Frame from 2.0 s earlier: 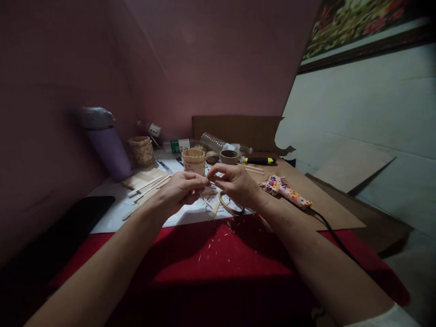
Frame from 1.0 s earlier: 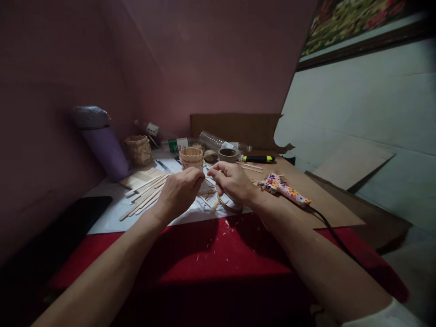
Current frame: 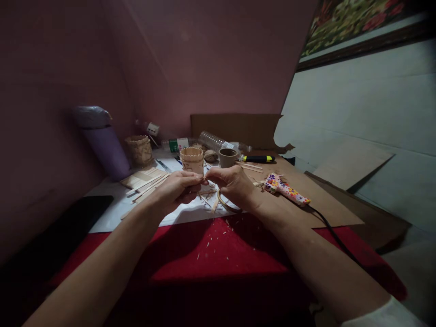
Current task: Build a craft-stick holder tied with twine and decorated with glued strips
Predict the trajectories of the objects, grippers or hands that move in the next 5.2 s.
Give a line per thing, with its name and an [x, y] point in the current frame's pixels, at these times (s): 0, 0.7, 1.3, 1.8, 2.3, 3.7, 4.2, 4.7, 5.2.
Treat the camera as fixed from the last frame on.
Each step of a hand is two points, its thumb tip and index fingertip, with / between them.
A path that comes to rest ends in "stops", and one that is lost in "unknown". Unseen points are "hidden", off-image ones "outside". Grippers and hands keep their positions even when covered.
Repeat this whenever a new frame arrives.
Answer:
left hand: [207, 178]/[207, 185] [206, 175]/[200, 180] [208, 182]/[208, 185] [208, 180]/[209, 185] [209, 179]/[210, 180] [205, 179]/[206, 181] [206, 178]/[206, 185] [206, 181]/[194, 185] [209, 179]/[200, 186]
right hand: [212, 179]/[206, 183] [211, 175]/[212, 172] [208, 177]/[211, 187] [210, 181]/[216, 188] [211, 189]/[219, 188] [205, 173]/[208, 174] [205, 176]/[207, 175] [207, 184]/[206, 179] [210, 173]/[205, 174]

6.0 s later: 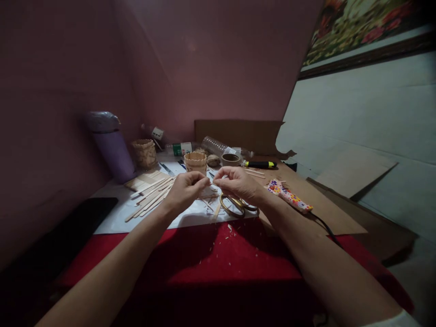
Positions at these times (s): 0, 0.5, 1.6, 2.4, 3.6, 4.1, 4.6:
thin piece of jute twine: [212, 183] [211, 184] [215, 187] [214, 193] [212, 183] [214, 183] [214, 186]
left hand: [211, 180]/[208, 188] [213, 183]/[212, 188] [210, 185]/[215, 188] [215, 191]/[209, 198] [212, 182]/[212, 188] [209, 186]/[214, 188] [209, 186]/[210, 188]
right hand: [212, 183]/[217, 184] [210, 181]/[213, 183] [215, 192]/[223, 193] [215, 192]/[218, 197] [209, 177]/[214, 178] [213, 178]/[218, 189] [214, 188]/[227, 189]

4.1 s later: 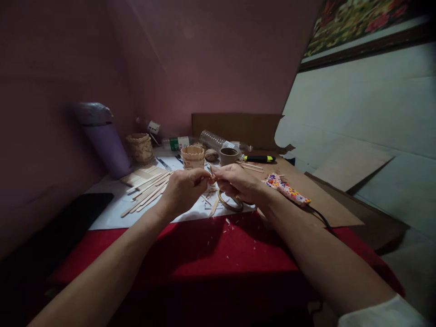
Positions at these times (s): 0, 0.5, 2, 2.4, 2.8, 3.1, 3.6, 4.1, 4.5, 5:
thin piece of jute twine: [212, 177] [212, 180] [209, 181] [210, 180] [210, 181] [209, 185] [210, 188] stops
left hand: [206, 180]/[211, 182] [206, 180]/[208, 182] [207, 183]/[209, 184] [205, 180]/[210, 181] [205, 180]/[211, 181] [209, 182]/[210, 188] [212, 188]/[209, 190] [212, 189]/[208, 190] [213, 189]/[211, 188] [210, 186]/[209, 194]
right hand: [211, 172]/[216, 183] [212, 182]/[225, 183] [214, 183]/[211, 185] [214, 180]/[221, 183] [212, 184]/[217, 184] [212, 189]/[215, 188] [211, 191]/[212, 191] [213, 193]/[214, 194] [215, 194]/[217, 193] [212, 189]/[212, 194]

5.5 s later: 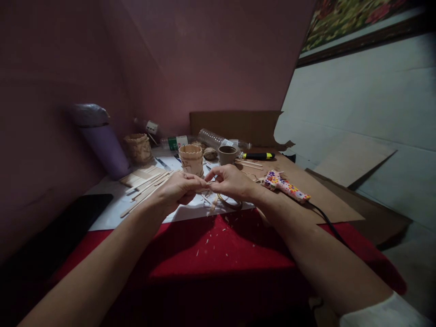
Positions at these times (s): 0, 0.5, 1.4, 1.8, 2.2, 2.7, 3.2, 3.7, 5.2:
right hand: [209, 188]/[205, 186] [206, 177]/[209, 179] [203, 183]/[211, 181] [213, 162]/[210, 175] [211, 182]/[220, 186] [212, 181]/[222, 186] [213, 184]/[218, 185] [210, 177]/[210, 177] [209, 182]/[218, 186]

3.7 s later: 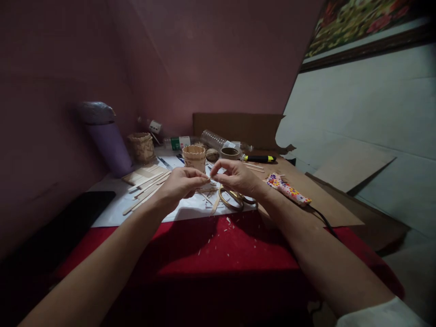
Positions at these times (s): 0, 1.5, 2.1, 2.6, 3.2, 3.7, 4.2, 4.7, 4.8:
left hand: [211, 179]/[209, 183] [208, 179]/[210, 180] [212, 178]/[210, 186] [212, 176]/[207, 186] [201, 175]/[197, 181] [195, 169]/[191, 178] [178, 156]/[179, 164] [206, 179]/[211, 180] [207, 183]/[211, 185]
right hand: [213, 178]/[213, 177] [213, 182]/[222, 187] [214, 183]/[215, 184] [217, 185]/[217, 187] [223, 177]/[223, 180] [223, 178]/[222, 181] [222, 182]/[220, 185] [215, 183]/[212, 184] [213, 184]/[211, 185]

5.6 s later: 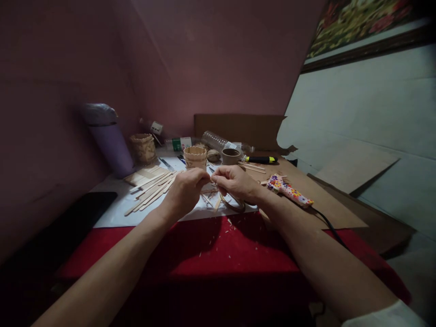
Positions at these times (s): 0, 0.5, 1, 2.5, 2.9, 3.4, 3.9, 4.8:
thin piece of jute twine: [211, 182] [212, 185] [211, 187] [207, 191] [209, 191] stops
left hand: [206, 179]/[209, 183] [207, 180]/[212, 185] [214, 186]/[211, 188] [207, 184]/[205, 187] [209, 186]/[201, 188] [211, 187]/[211, 189] [208, 186]/[213, 183] [210, 182]/[208, 186]
right hand: [212, 179]/[215, 186] [213, 182]/[217, 189] [214, 182]/[214, 185] [211, 180]/[212, 186] [213, 168]/[210, 177] [214, 185]/[225, 188] [214, 182]/[220, 184] [209, 177]/[212, 179]

